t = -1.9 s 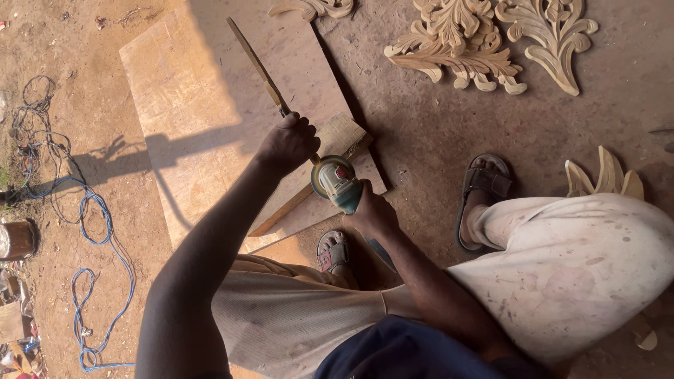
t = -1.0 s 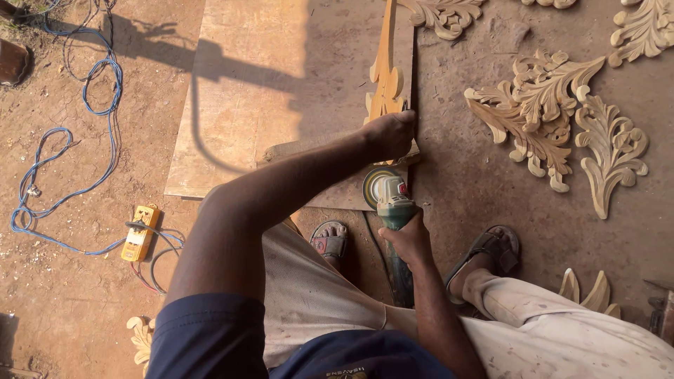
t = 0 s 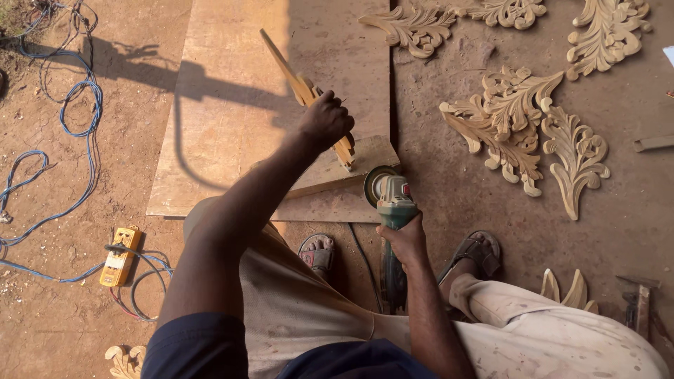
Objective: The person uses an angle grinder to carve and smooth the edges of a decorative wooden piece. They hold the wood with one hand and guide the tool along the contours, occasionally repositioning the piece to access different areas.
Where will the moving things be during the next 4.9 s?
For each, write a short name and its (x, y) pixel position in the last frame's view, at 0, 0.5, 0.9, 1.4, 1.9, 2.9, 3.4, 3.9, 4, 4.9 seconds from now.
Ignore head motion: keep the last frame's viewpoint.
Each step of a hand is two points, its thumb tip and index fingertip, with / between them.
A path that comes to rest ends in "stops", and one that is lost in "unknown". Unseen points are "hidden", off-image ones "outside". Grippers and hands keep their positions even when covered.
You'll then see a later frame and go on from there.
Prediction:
green angle grinder: (397, 219) (410, 208) (404, 210) (414, 212) (433, 215) (416, 227) (414, 228) stops
carved wooden leaf ornament with long pointed stem: (314, 102) (322, 149) (324, 153) (310, 153) (335, 153) (357, 163) (360, 166) (366, 168) (365, 166) (352, 163)
left hand: (341, 127)/(338, 127) (315, 156)/(307, 142) (313, 153)/(305, 152) (327, 147)/(317, 139) (342, 144)/(332, 136) (363, 158)/(361, 156) (370, 163)/(368, 162) (376, 166)/(376, 167) (376, 164)/(376, 165) (360, 164)/(359, 162)
right hand: (380, 228)/(405, 208) (392, 215)/(418, 200) (386, 217)/(413, 199) (395, 217)/(428, 194) (414, 218)/(447, 201) (402, 234)/(417, 210) (398, 232)/(425, 215) (393, 229)/(426, 213) (397, 230)/(430, 217) (397, 230)/(410, 213)

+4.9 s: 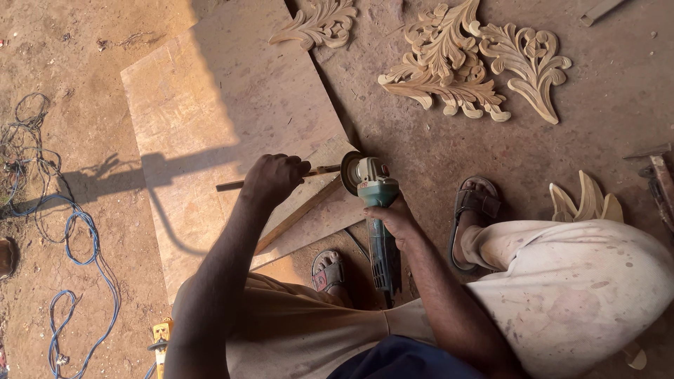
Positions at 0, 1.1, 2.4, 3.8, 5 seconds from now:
carved wooden leaf ornament with long pointed stem: (295, 175) (283, 169) (305, 178) (309, 170) (273, 165)
left hand: (302, 172)/(301, 171) (278, 187)/(277, 184) (298, 128)/(275, 142) (311, 161)/(284, 168) (247, 151)/(236, 167)
right hand: (368, 213)/(375, 191) (365, 206)/(372, 190) (375, 200)/(385, 186) (361, 209)/(375, 194) (368, 200)/(375, 186)

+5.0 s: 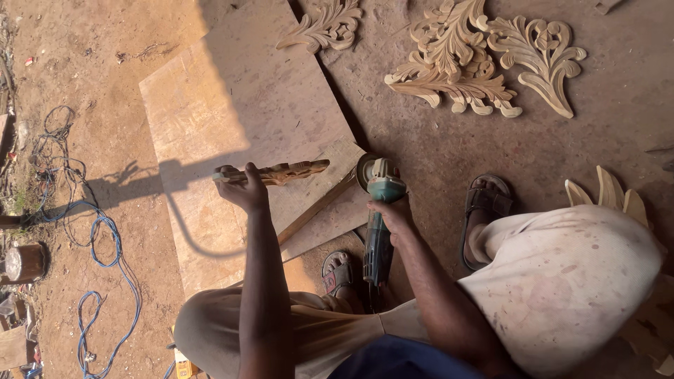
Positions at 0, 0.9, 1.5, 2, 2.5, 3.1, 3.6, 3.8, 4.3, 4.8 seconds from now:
green angle grinder: (383, 200) (381, 213) (380, 215) (370, 217) (375, 213) (392, 212) (383, 215) (388, 213) stops
carved wooden leaf ornament with long pointed stem: (276, 174) (298, 178) (277, 182) (266, 186) (265, 188) (287, 179) (301, 180) (297, 182) (303, 176) (310, 175)
left hand: (250, 161)/(242, 177) (281, 161)/(246, 160) (243, 171)/(223, 169) (229, 180)/(206, 179) (222, 186)/(207, 182) (258, 162)/(237, 163) (291, 163)/(265, 163) (280, 162)/(257, 165) (295, 157)/(265, 160) (308, 157)/(276, 161)
right hand: (369, 205)/(377, 191) (364, 223)/(369, 210) (367, 225)/(374, 206) (358, 233)/(364, 202) (363, 225)/(369, 205) (377, 224)/(386, 196) (370, 229)/(378, 198) (375, 226)/(385, 197) stops

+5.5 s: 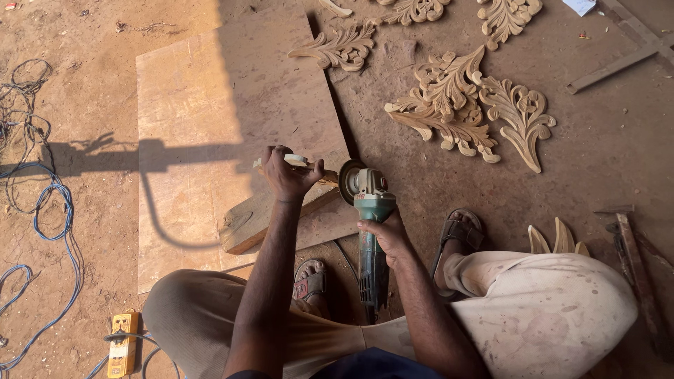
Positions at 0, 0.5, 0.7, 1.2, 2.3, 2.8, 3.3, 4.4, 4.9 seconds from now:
left hand: (321, 157)/(291, 152) (326, 157)/(297, 152) (318, 155)/(289, 153) (288, 148)/(262, 149) (338, 165)/(312, 160) (340, 170)/(318, 165) (339, 172)/(321, 165) (336, 180)/(323, 175) (321, 172)/(308, 168)

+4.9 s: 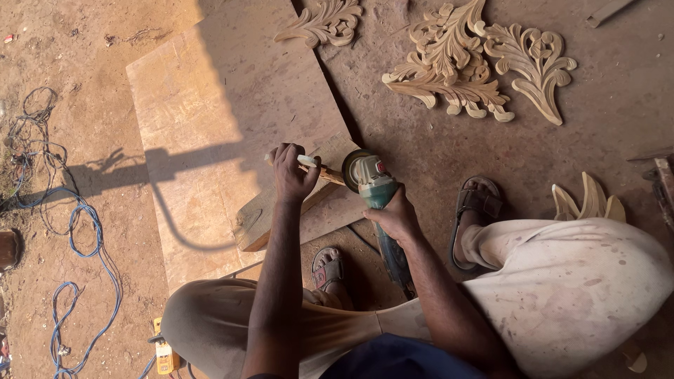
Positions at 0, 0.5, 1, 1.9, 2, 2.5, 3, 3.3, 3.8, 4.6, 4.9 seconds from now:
left hand: (318, 159)/(303, 157) (312, 154)/(298, 154) (304, 155)/(289, 156) (308, 152)/(296, 151) (308, 151)/(296, 151) (312, 151)/(300, 150) (330, 156)/(320, 151) (335, 160)/(325, 153) (347, 169)/(335, 159) stops
right hand: (368, 214)/(392, 186) (362, 216)/(379, 186) (366, 213)/(387, 186) (367, 211)/(380, 186) (365, 212)/(371, 192) (361, 210)/(366, 194) (371, 211)/(379, 191) (372, 210)/(380, 195) (366, 213)/(389, 188) (369, 212)/(384, 189) (368, 212)/(389, 186)

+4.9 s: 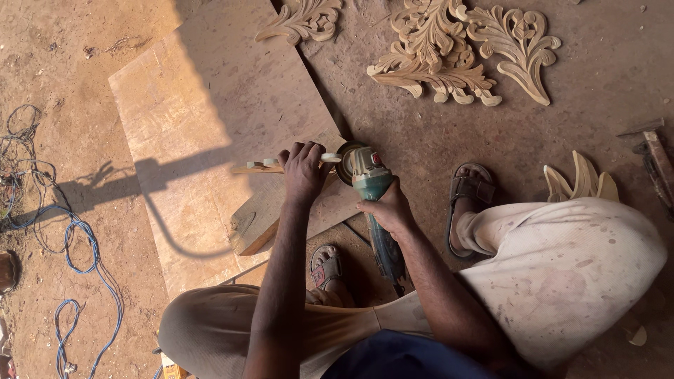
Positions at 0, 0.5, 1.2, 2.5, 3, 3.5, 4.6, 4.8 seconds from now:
green angle grinder: (374, 194) (375, 193) (370, 188) (371, 190) (378, 187) (382, 186) (381, 172) (385, 175)
carved wooden leaf ornament with long pointed stem: (295, 164) (295, 162) (274, 167) (286, 169) (283, 167) (290, 151) (250, 134) (254, 155)
left hand: (336, 161)/(323, 153) (334, 163)/(323, 153) (266, 162)/(251, 157) (318, 166)/(314, 166) (312, 164)/(307, 165) (284, 154)/(272, 158) (188, 157)/(190, 151) (193, 159)/(208, 155)
right hand: (360, 206)/(379, 178) (363, 205)/(383, 179) (355, 198)/(358, 184) (357, 200)/(382, 171) (362, 198)/(386, 171) (365, 197)/(382, 174) (364, 184)/(373, 167) (368, 186)/(379, 166)

